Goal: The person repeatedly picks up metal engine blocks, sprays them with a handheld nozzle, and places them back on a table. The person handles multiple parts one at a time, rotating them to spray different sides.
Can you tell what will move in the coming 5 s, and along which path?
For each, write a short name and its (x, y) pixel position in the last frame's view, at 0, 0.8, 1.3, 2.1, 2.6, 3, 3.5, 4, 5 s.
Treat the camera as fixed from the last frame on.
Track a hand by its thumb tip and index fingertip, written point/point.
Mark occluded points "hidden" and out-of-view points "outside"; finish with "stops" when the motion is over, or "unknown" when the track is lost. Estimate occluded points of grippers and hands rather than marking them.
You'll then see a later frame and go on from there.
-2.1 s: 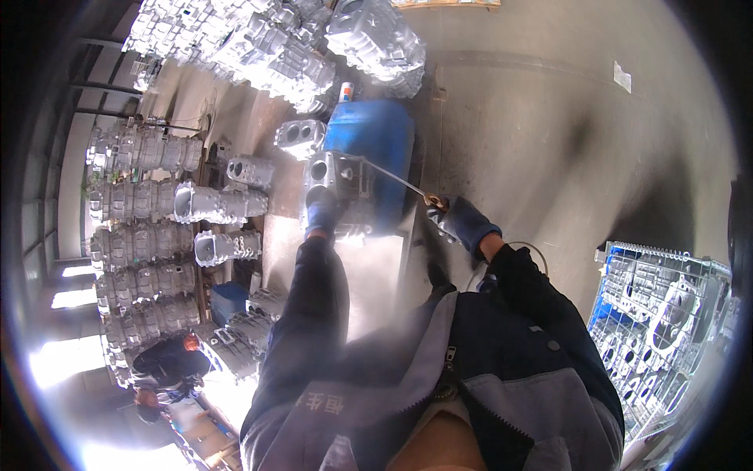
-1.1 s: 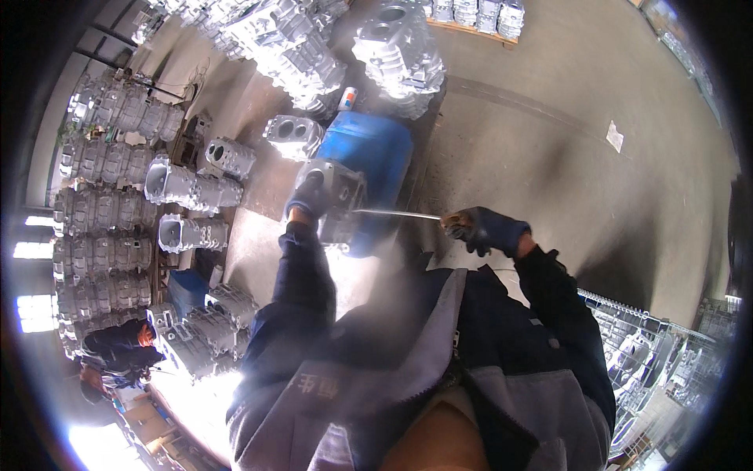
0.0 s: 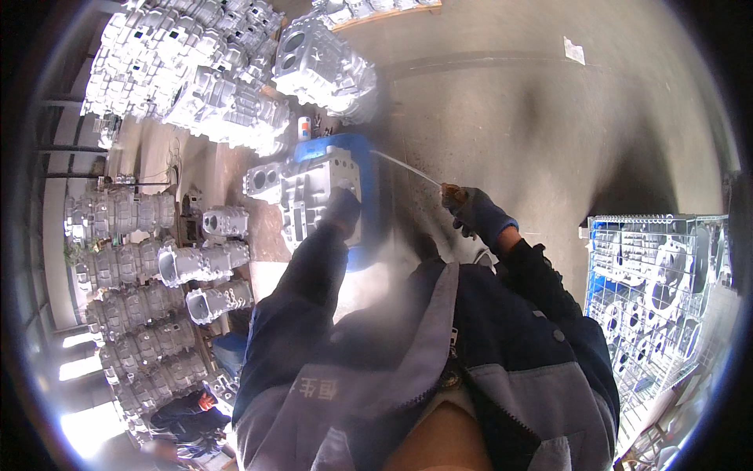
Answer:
spray gun with orange handle and long metal nozzle: (442, 186) (430, 191) (422, 192) (413, 192) (423, 189) (411, 192) (394, 187) (398, 190) (403, 186)
left hand: (348, 209)/(347, 202) (350, 211)/(346, 205) (350, 212)/(349, 205) (350, 212)/(348, 208) (344, 196)/(343, 186) (341, 192)/(340, 180) (341, 200)/(340, 185) (332, 206)/(335, 190) (319, 210)/(317, 198)
right hand: (445, 212)/(442, 205) (429, 207)/(428, 202) (427, 209)/(425, 201) (427, 211)/(420, 197) (425, 208)/(424, 201) (420, 209)/(417, 195) (410, 206)/(408, 191) stops

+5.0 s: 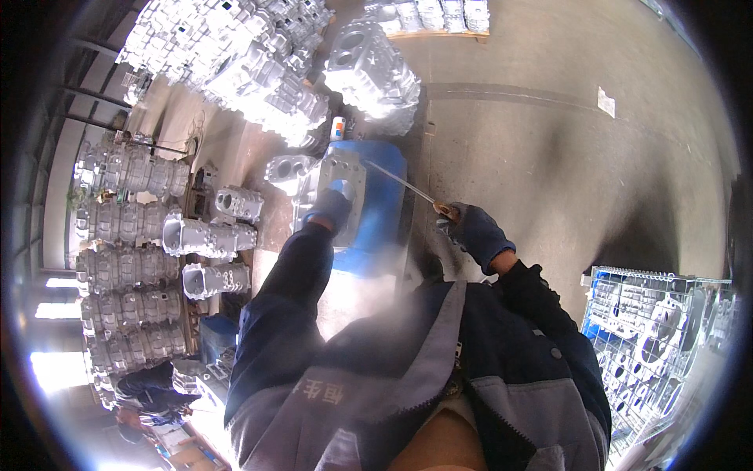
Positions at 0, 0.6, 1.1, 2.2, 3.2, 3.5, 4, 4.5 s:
spray gun with orange handle and long metal nozzle: (434, 204) (471, 225) (430, 210) (419, 205) (409, 269) (383, 220) (388, 199) (435, 251)
silver cast metal engine housing: (331, 198) (344, 214) (349, 221) (339, 221) (324, 223) (323, 220) (326, 223) (337, 219)
left hand: (342, 211)/(342, 198) (317, 201)/(320, 192) (317, 225)/(313, 212) (322, 237)/(309, 216) (289, 232)/(294, 224) (288, 230)/(294, 223) (289, 232)/(295, 224) (302, 227)/(303, 219)
right hand: (435, 225)/(439, 214) (489, 237)/(477, 225) (446, 235)/(441, 233) (431, 235)/(443, 232) (427, 282)/(429, 264) (393, 238)/(408, 227) (394, 216)/(408, 206) (447, 253)/(453, 244)

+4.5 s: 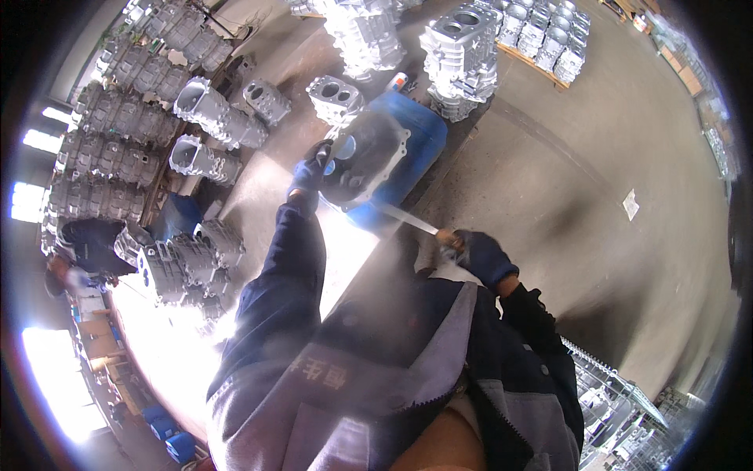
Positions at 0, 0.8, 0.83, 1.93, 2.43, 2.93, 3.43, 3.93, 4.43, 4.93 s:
spray gun with orange handle and long metal nozzle: (439, 233) (480, 201) (470, 210) (490, 194) (440, 103) (403, 205) (385, 265) (296, 308) (286, 317) (266, 320)
silver cast metal engine housing: (364, 158) (366, 160) (365, 159) (325, 91) (335, 88) stops
silver cast metal engine housing: hidden (225, 366) (225, 366) (225, 366) (225, 366) (225, 366) (226, 375) (259, 364) (262, 352) (253, 351)
left hand: (326, 148)/(330, 141) (368, 178)/(354, 159) (367, 178)/(352, 158) (323, 111)/(319, 115) (305, 164)/(298, 165) (319, 356)/(323, 357) (238, 397)/(238, 401) (251, 386)/(252, 385) (252, 373)/(251, 369) (248, 364)/(249, 371)
right hand: (449, 241)/(457, 236) (476, 222)/(473, 226) (471, 226)/(468, 228) (481, 199)/(479, 202) (445, 120)/(449, 127) (409, 213)/(404, 209) (391, 283)/(388, 269) (305, 318)/(299, 311) (291, 328)/(291, 317) (267, 330)/(269, 318)

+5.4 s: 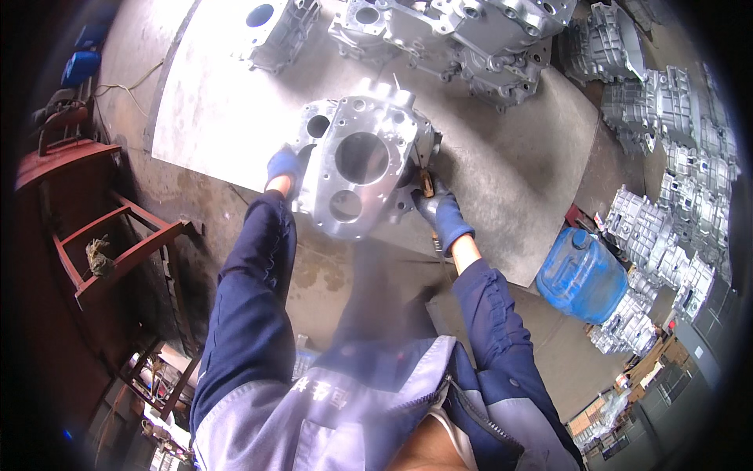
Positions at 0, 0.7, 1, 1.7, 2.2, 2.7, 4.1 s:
spray gun with orange handle and long metal nozzle: (424, 172) (518, 236) (546, 315) (521, 408) (561, 406) (612, 372) (590, 375)
silver cast metal engine housing: (365, 162) (489, 200) (526, 217) (543, 254) (612, 312) (622, 320) (619, 332)
silver cast metal engine housing: (414, 168) hidden hidden (584, 266) (584, 266) (584, 266) (551, 241)
silver cast metal engine housing: (312, 141) (434, 178) (479, 180) stops
left hand: (312, 146)/(288, 149) (426, 192)/(408, 178) (498, 181)/(495, 155) (561, 242)/(547, 234) (606, 312)/(612, 299) (610, 313)/(621, 304) (547, 243)/(547, 231)
right hand: (415, 186)/(421, 176) (511, 249)/(517, 239) (530, 320)/(538, 311) (509, 412)/(520, 406) (548, 415)/(558, 407) (604, 380)/(604, 376) (583, 380)/(581, 379)

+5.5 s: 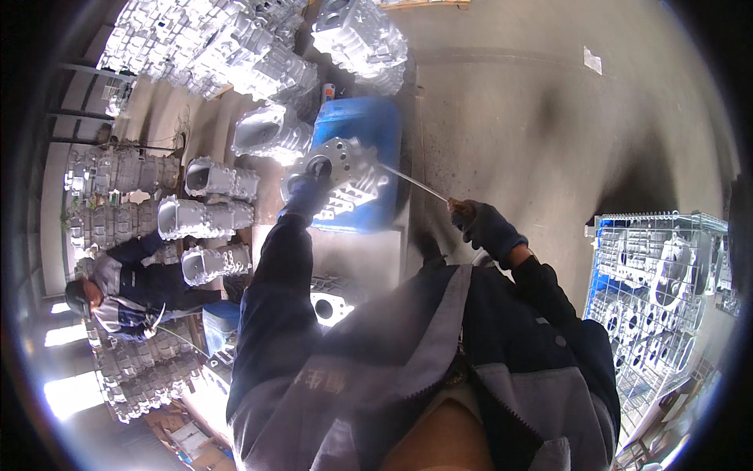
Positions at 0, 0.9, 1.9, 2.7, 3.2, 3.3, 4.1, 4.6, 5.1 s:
spray gun with orange handle and long metal nozzle: (448, 201) (455, 220) (452, 234) (439, 223) (438, 207) (446, 204) (434, 191) (442, 193) (452, 205)
silver cast metal engine housing: (337, 179) (343, 195) (344, 197) (343, 195) (346, 195) (346, 195) (344, 191) (343, 190) (336, 193)
left hand: (330, 196)/(326, 169) (361, 194)/(340, 182) (338, 209)/(327, 202) (350, 205)/(332, 201) (351, 211)/(334, 201) (350, 209)/(332, 199) (350, 205)/(333, 203) (350, 191)/(337, 192) (317, 169)/(317, 162)
right hand: (463, 217)/(458, 213) (475, 246)/(462, 223) (457, 239)/(456, 243) (449, 237)/(446, 233) (442, 223)/(439, 215) (443, 218)/(440, 210) (441, 204)/(435, 203) (449, 211)/(445, 203) (463, 232)/(459, 220)

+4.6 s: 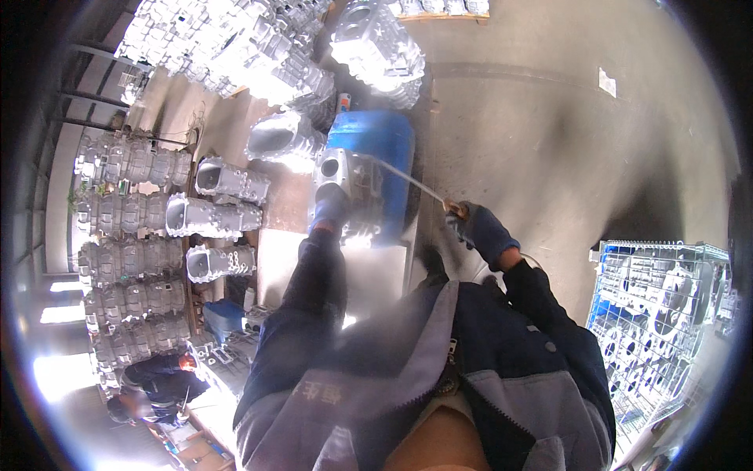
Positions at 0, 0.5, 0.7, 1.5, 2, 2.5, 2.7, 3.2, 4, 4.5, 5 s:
spray gun with orange handle and long metal nozzle: (445, 203) (454, 215) (468, 218) (457, 212) (453, 208) (449, 211) (442, 212) (443, 207) (445, 201) (465, 187) (461, 218)
silver cast metal engine housing: (348, 193) (337, 195) (320, 202) (342, 190) (338, 192) (339, 194) (340, 193) (340, 194) (337, 196) (330, 192) (349, 208)
left hand: (356, 195)/(343, 195) (325, 172)/(326, 164) (311, 181)/(306, 178) (366, 213)/(366, 209) (361, 202)/(365, 193) (369, 198)/(370, 187) (364, 200)/(366, 185) (372, 206)/(372, 192) (366, 199)/(366, 187) (371, 201)/(355, 189) (323, 207)/(324, 200)
right hand: (451, 220)/(448, 212) (463, 241)/(460, 230) (474, 249)/(473, 233) (467, 233)/(459, 219) (458, 231)/(451, 221) (452, 229)/(448, 221) (449, 228)/(447, 218) (448, 225)/(442, 209) (453, 227)/(447, 210) (475, 223)/(468, 204) (473, 220)/(468, 223)

